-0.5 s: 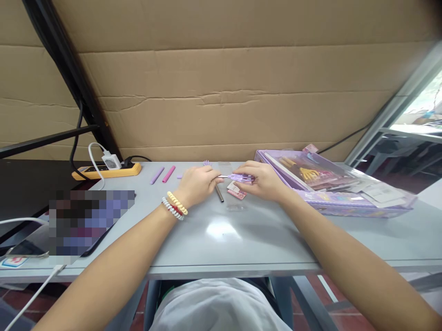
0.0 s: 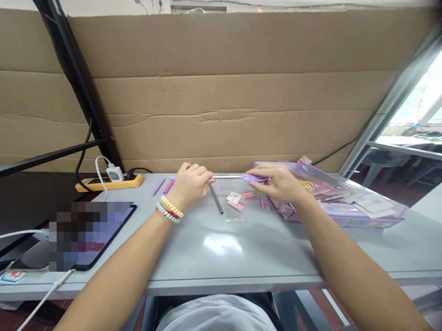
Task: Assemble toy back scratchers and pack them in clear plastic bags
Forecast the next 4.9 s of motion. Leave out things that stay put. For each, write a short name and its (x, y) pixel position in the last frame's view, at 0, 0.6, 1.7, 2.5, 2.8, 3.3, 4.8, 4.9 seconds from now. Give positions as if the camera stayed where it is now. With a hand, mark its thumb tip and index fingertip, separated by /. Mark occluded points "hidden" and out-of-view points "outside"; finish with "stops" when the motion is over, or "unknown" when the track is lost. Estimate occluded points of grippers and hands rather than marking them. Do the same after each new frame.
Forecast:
large purple telescopic back scratcher: (220, 177) (215, 161) (222, 164) (229, 167) (231, 170) (231, 167) (208, 184) (210, 187)
left hand: (213, 177)/(210, 180) (155, 162)/(159, 163) (152, 162)/(153, 165) (157, 171)/(157, 171) (160, 174)/(157, 173) (156, 173)/(153, 172) (196, 185)/(196, 187) (203, 189)/(202, 192)
right hand: (250, 182)/(244, 179) (289, 167)/(289, 168) (347, 141)/(318, 152) (396, 148)/(328, 144) (396, 148)/(328, 146) (377, 146)/(325, 148) (246, 178)/(241, 180) (239, 184)/(238, 183)

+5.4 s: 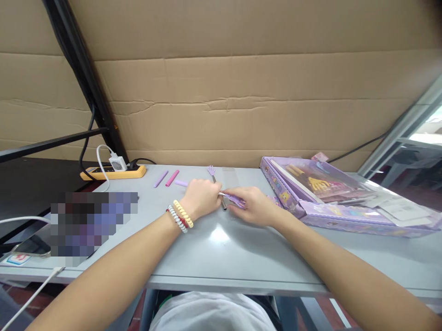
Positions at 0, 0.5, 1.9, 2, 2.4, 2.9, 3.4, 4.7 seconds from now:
large purple telescopic back scratcher: (214, 191) (219, 187) (230, 196) (230, 196) (228, 195) (226, 187) (224, 181) (216, 177)
clear plastic bag: (231, 181) (231, 181) (231, 181) (231, 181) (231, 181) (229, 187) (231, 190) (238, 186)
left hand: (218, 195)/(215, 195) (220, 191)/(212, 193) (232, 202)/(224, 206) (231, 201)/(224, 205) (230, 200)/(222, 203) (230, 197)/(224, 196) (223, 194)/(221, 194) (231, 182)/(221, 188)
right hand: (229, 204)/(220, 197) (242, 190)/(241, 171) (245, 201)/(238, 199) (243, 203)/(235, 200) (234, 221)/(229, 208) (233, 203)/(234, 208) (234, 199)/(231, 198) (244, 183)/(244, 186)

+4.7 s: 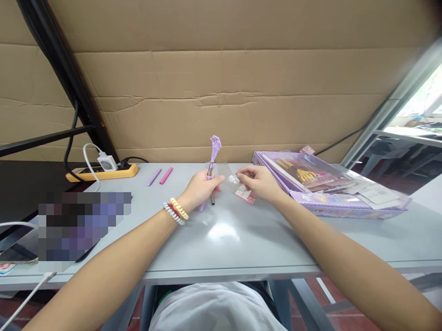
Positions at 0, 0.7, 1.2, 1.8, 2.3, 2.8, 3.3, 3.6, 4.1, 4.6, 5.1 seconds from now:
large purple telescopic back scratcher: (210, 172) (212, 174) (209, 169) (214, 169) (222, 173) (222, 173) (224, 176) (221, 179) (221, 178) (222, 178) (226, 177)
clear plastic bag: (231, 178) (230, 175) (229, 166) (229, 176) (240, 190) (263, 167) (258, 170) (262, 165) (267, 162) (266, 160) (262, 163)
left hand: (224, 176)/(215, 182) (228, 175)/(220, 182) (227, 180)/(211, 179) (229, 184)/(215, 182) (237, 196)/(217, 191) (219, 172)/(211, 186) (224, 180)/(223, 178) (223, 182)/(221, 182) (221, 181)/(221, 182) (220, 181)/(220, 182) (224, 182)/(223, 179)
right hand: (237, 177)/(237, 180) (237, 182)/(240, 177) (228, 195)/(230, 191) (236, 197)/(225, 177) (240, 190)/(224, 176) (244, 168)/(244, 158) (251, 157)/(248, 157) (275, 146)/(256, 153) (298, 141)/(269, 148) (295, 142)/(265, 140) (289, 146)/(252, 150)

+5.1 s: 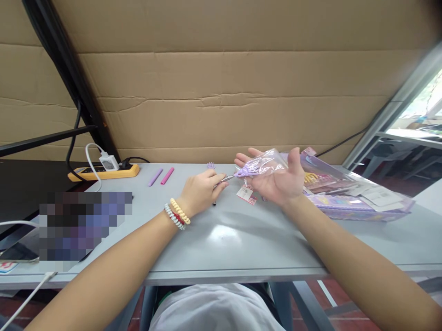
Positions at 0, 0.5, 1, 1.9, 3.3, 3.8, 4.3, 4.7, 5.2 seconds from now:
large purple telescopic back scratcher: (227, 178) (230, 182) (235, 173) (244, 169) (252, 174) (254, 181) (251, 179) (250, 178) (251, 164)
clear plastic bag: (264, 165) (265, 165) (277, 159) (280, 158) (278, 158) (273, 158) (289, 136) (295, 134) (262, 150)
left hand: (226, 183)/(225, 180) (232, 187)/(229, 182) (215, 183)/(207, 190) (222, 183)/(214, 187) (226, 192)/(220, 195) (228, 215)/(231, 210) (228, 206)/(225, 204) (228, 203)/(219, 199) (226, 199)/(219, 199)
right hand: (292, 147)/(254, 152) (249, 169)/(248, 163) (262, 158)/(264, 153) (268, 154)/(271, 151) (251, 165)/(254, 167) (253, 166)/(254, 168) (244, 172)/(246, 175) (242, 173)/(244, 175) (228, 191)/(230, 194)

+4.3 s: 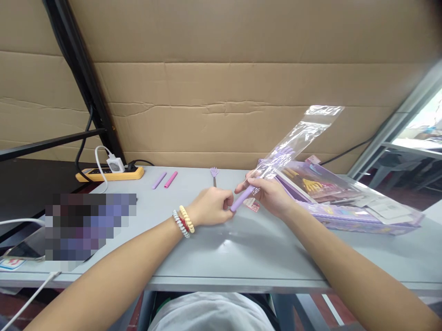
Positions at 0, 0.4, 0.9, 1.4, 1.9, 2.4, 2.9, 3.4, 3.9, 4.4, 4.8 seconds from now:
large purple telescopic back scratcher: (254, 186) (253, 185) (255, 171) (246, 178) (243, 180) (240, 181) (239, 179) (226, 195) (219, 194) (210, 191) (209, 192)
clear plastic bag: (294, 144) (299, 142) (266, 158) (249, 177) (245, 181) (242, 183) (241, 181) (227, 196) (219, 194) (208, 191) (207, 191)
left hand: (230, 212)/(228, 210) (231, 209)/(222, 205) (229, 205)/(222, 204) (235, 211)/(242, 186) (241, 208)/(242, 187) (234, 209)/(241, 202) (234, 209)/(237, 204) (224, 204)/(242, 195) (218, 197)/(220, 197) (213, 194)/(216, 184) (226, 191)/(217, 180)
right hand: (247, 178)/(249, 181) (245, 180)/(247, 182) (231, 197)/(234, 199) (235, 195)/(233, 200) (234, 201)/(233, 208) (233, 204)/(233, 210) (233, 206)/(235, 214) (245, 227)/(248, 230) (255, 173)/(241, 210) (245, 184)/(243, 186) (245, 181)/(248, 183)

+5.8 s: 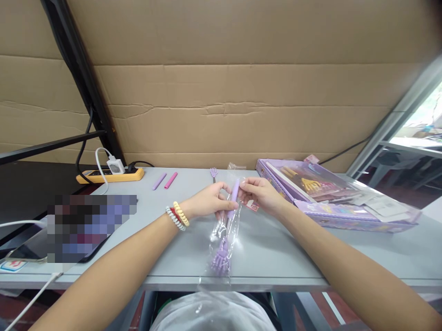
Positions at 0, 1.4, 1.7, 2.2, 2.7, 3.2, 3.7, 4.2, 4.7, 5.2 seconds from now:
large purple telescopic back scratcher: (229, 223) (233, 241) (234, 241) (234, 242) stops
clear plastic bag: (227, 230) (233, 249) (234, 249) (234, 251) (239, 251) (240, 252) (237, 253) (241, 252) (236, 252) (236, 253)
left hand: (241, 206)/(233, 196) (227, 192)/(233, 188) (236, 192)/(234, 189) (237, 191)/(232, 183) (234, 188)/(229, 180) (238, 192)/(233, 207) (237, 194)/(229, 208) (238, 194)/(243, 211) (240, 195)/(237, 214) (241, 197)/(238, 215)
right hand: (239, 184)/(242, 193) (241, 192)/(237, 190) (242, 194)/(238, 191) (231, 192)/(237, 205) (233, 192)/(240, 205) (234, 192)/(239, 204) (233, 193)/(238, 205) (234, 195)/(241, 208) (234, 194)/(236, 206) (235, 195)/(243, 209)

